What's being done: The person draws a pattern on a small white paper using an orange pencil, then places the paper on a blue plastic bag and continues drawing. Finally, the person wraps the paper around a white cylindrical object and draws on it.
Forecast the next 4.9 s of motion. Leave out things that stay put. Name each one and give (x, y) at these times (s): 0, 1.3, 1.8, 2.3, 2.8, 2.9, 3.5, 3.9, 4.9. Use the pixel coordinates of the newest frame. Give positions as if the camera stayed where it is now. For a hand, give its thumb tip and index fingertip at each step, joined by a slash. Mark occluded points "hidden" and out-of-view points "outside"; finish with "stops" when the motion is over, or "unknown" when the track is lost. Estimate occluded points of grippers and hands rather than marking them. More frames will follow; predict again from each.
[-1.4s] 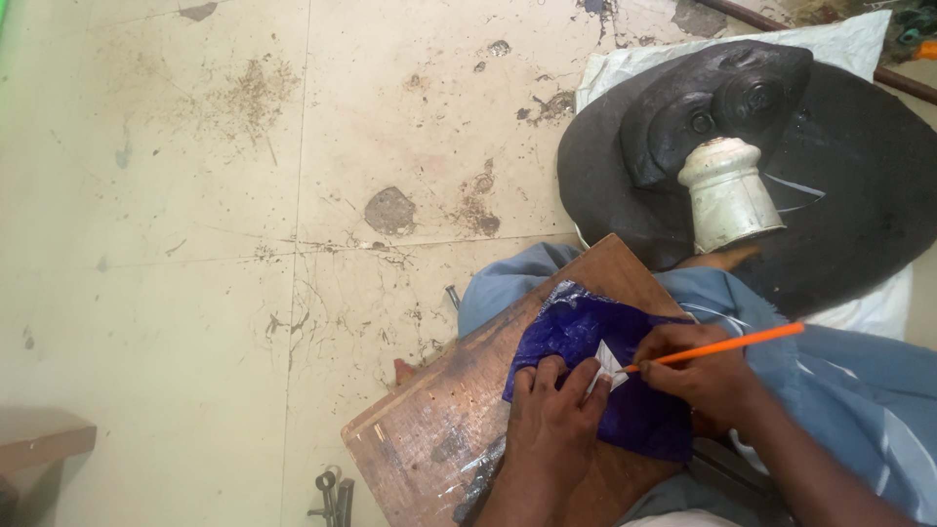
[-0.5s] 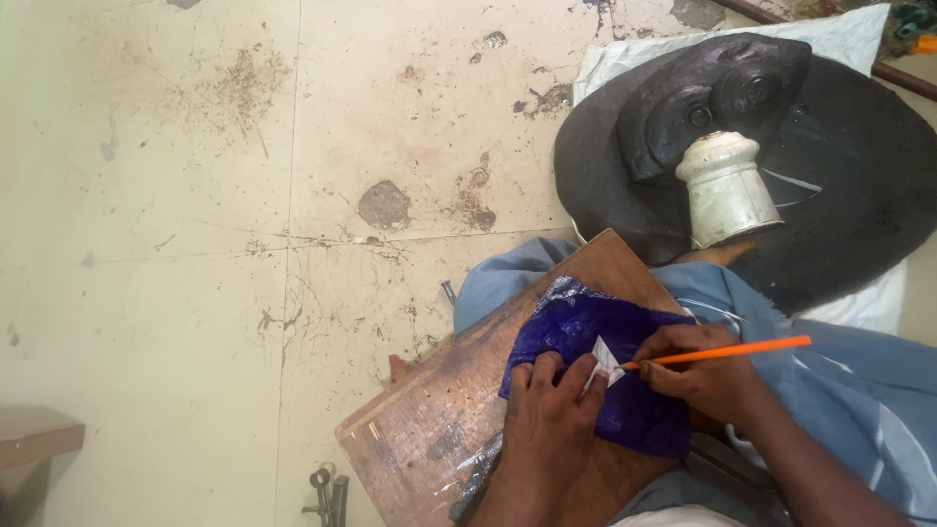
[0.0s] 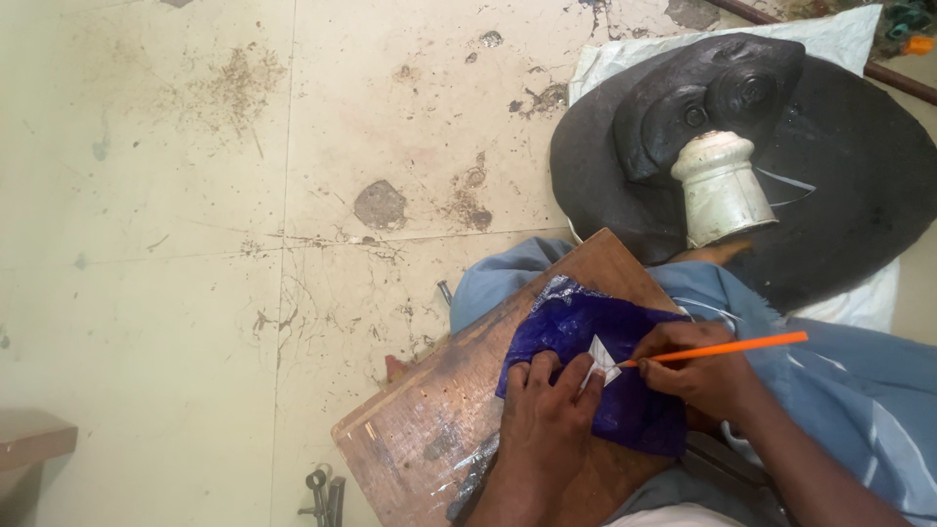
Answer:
orange pencil: (712, 350) (760, 383) (692, 445) (695, 414) (683, 416) (679, 419) (677, 419) (675, 419) (685, 401)
small folded white paper: (602, 363) (583, 356) (576, 357) (591, 360) stops
left hand: (582, 407)/(598, 371) (574, 368)/(595, 344) (571, 363)/(579, 346) (575, 385)/(582, 357) (565, 386)/(582, 356) (566, 384)/(582, 355) (567, 384)/(581, 356) stops
right hand: (643, 367)/(641, 357) (683, 358)/(665, 341) (642, 421)/(623, 389) (636, 379)/(621, 366) (614, 407)/(610, 388) (611, 410)/(606, 389) (612, 411)/(601, 392) (607, 411)/(602, 393) (616, 392)/(615, 377)

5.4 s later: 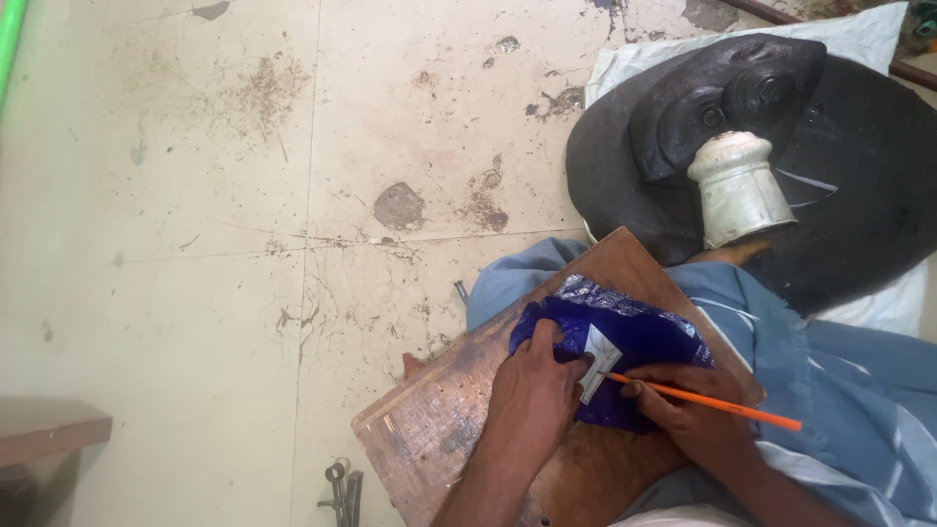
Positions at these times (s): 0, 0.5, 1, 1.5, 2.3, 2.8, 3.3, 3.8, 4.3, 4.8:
orange pencil: (703, 401) (697, 406) (700, 402) (706, 397) (711, 394) (743, 393) (711, 367) (690, 358) (682, 357) (679, 356)
left hand: (573, 387)/(588, 360) (571, 384)/(586, 360) (570, 384)/(586, 358) (569, 383)/(585, 358) (570, 385)/(584, 361) (572, 388)/(588, 357) (577, 391)/(584, 336) stops
right hand: (640, 386)/(634, 373) (634, 392)/(631, 376) (637, 384)/(632, 371) (642, 376)/(639, 363) (645, 371)/(642, 360) (676, 366)/(667, 354) (629, 360)/(628, 347) (617, 352)/(616, 342) (613, 351)/(612, 341) (611, 355)/(608, 345)

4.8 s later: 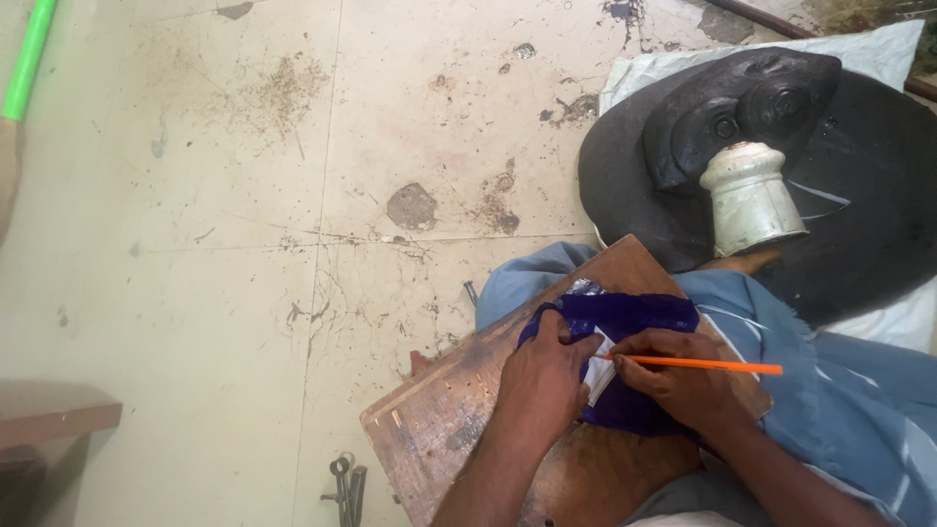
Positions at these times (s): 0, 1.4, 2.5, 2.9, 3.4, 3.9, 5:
orange pencil: (690, 363) (690, 364) (724, 350) (705, 373) (709, 374) (708, 375) (703, 386)
right hand: (621, 360)/(617, 350) (622, 364)/(619, 354) (644, 360)/(641, 354) (629, 362)/(631, 350) (631, 368)/(631, 361) stops

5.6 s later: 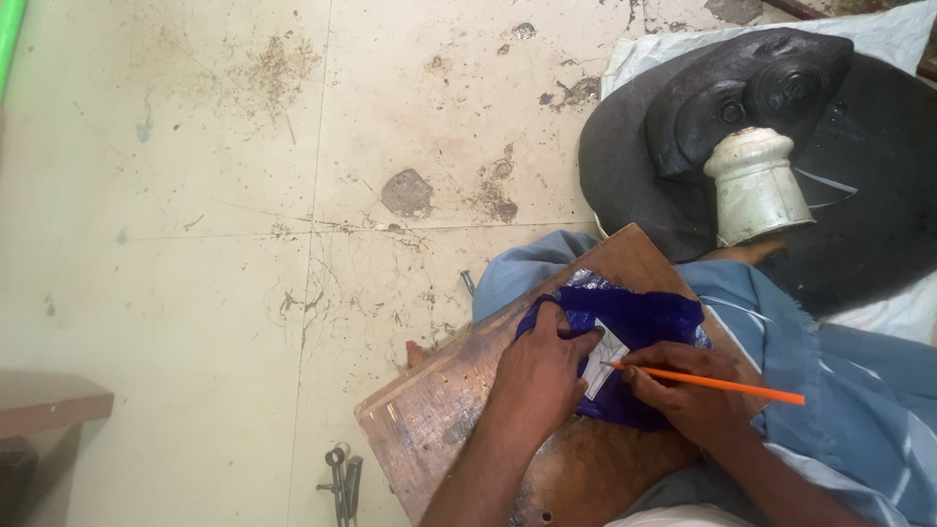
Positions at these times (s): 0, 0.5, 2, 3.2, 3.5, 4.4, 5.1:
orange pencil: (707, 382) (701, 387) (690, 405) (695, 402) (697, 400) (703, 393) (704, 388)
right hand: (632, 371)/(630, 358) (625, 379)/(623, 366) (618, 396)/(614, 382) (621, 392)/(617, 378) (622, 388)/(617, 375) (629, 373)/(627, 361) (633, 367)/(630, 355)

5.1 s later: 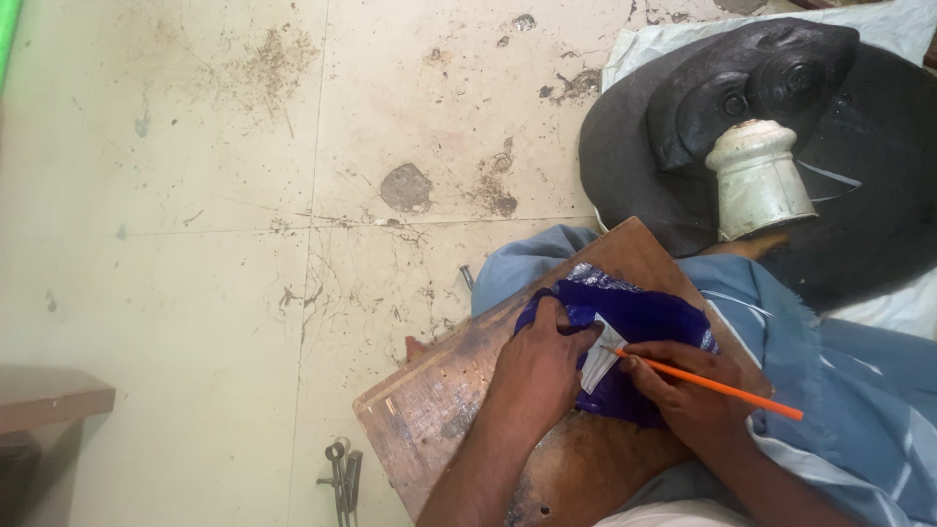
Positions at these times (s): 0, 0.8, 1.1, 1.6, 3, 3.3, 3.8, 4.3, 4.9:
orange pencil: (706, 382) (721, 384) (714, 383) (713, 385) (715, 384) (715, 383) (733, 380) (722, 386) (720, 387)
right hand: (634, 361)/(631, 348) (647, 360)/(644, 349) (641, 358)/(637, 345) (638, 360)/(639, 349) (639, 361)/(638, 348) (641, 358)/(638, 346) (655, 365)/(649, 357) (645, 360)/(644, 349) (641, 362)/(642, 353)

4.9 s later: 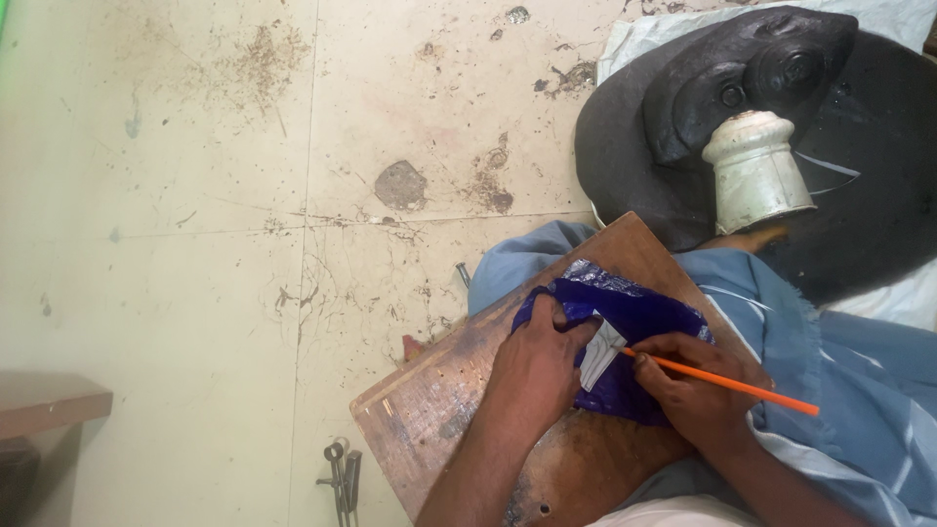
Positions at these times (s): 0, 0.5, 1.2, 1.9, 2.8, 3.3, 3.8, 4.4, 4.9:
orange pencil: (717, 381) (717, 379) (717, 378) (733, 373) (687, 354) (691, 360) (685, 364) (690, 366) (723, 377)
small folded white paper: (602, 351) (602, 351) (601, 351) (602, 349) (609, 341) (618, 338) (620, 336) (595, 368) (588, 422)
dark blue plastic-like carbon sheet: (613, 344) (613, 344) (613, 344) (613, 344) (613, 344) (613, 344) (613, 344) (625, 338) (642, 335)
left hand: (562, 365)/(593, 319) (566, 364)/(595, 318) (562, 365)/(595, 318) (567, 369)/(595, 317) (579, 365)/(586, 303) (625, 373)/(593, 336) (621, 369)/(612, 352) (587, 386)/(574, 387) (544, 438)/(535, 424)
right hand: (638, 357)/(638, 348) (641, 354)/(639, 344) (640, 354)/(640, 343) (653, 352)/(648, 344) (636, 341)/(642, 304) (645, 344)/(648, 309) (643, 346)/(642, 314) (655, 340)/(649, 312) (664, 355)/(657, 328)

